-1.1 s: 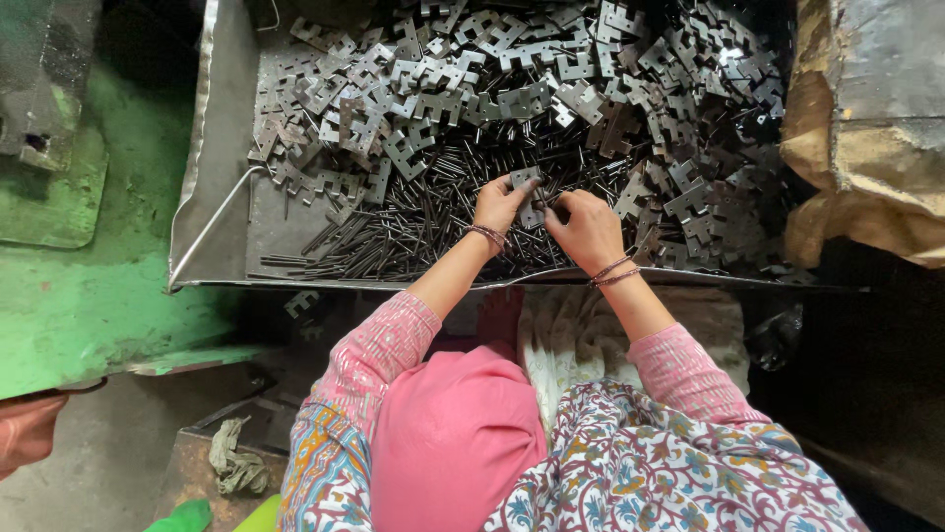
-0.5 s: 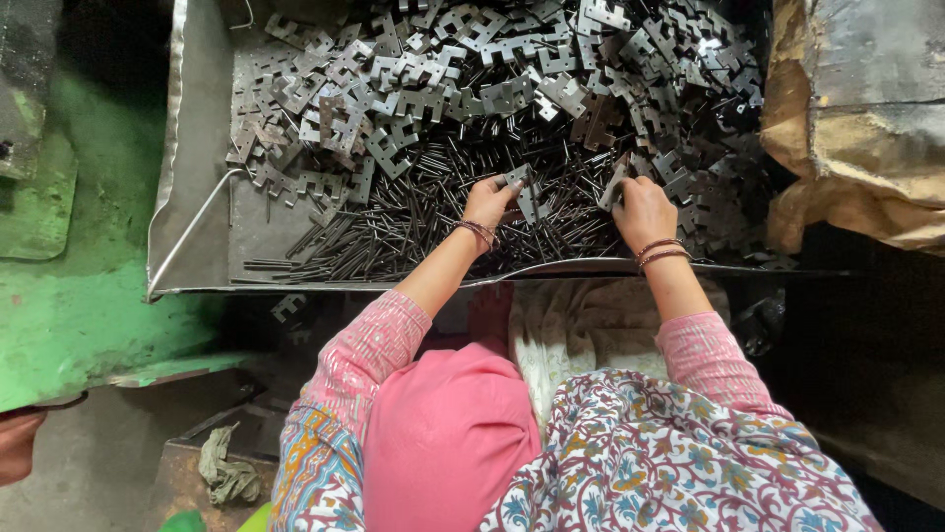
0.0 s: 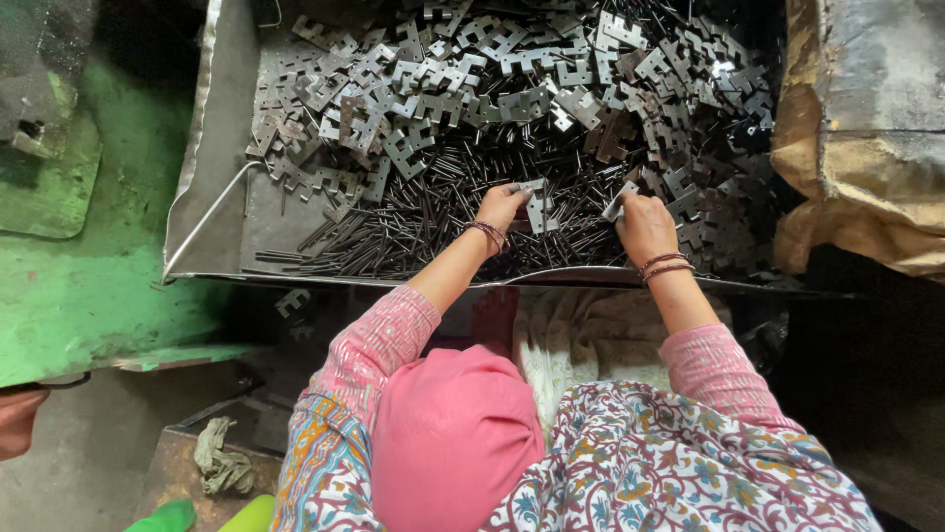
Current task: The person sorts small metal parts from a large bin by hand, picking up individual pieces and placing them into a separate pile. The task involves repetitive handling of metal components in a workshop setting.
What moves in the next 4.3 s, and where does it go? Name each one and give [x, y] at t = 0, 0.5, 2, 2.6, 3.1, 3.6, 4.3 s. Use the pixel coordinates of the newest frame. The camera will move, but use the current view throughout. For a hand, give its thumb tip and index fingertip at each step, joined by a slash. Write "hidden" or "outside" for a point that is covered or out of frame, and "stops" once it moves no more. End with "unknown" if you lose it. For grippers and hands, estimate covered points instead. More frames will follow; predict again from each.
notched metal hinge plate: [620, 201] [547, 199] [560, 190] hidden hidden hidden hidden
notched metal hinge plate: [405, 154] [405, 154] [405, 154] [405, 154] [401, 155] [397, 156] [481, 166]
left hand: [530, 190]/[540, 193] [534, 193]/[535, 197] [531, 185]/[544, 188] [527, 190]/[541, 198] [375, 156]/[377, 147] [381, 158]/[389, 148] [470, 179]/[468, 175]
right hand: [624, 216]/[623, 205] [558, 228]/[553, 204] [563, 212]/[567, 184] unknown

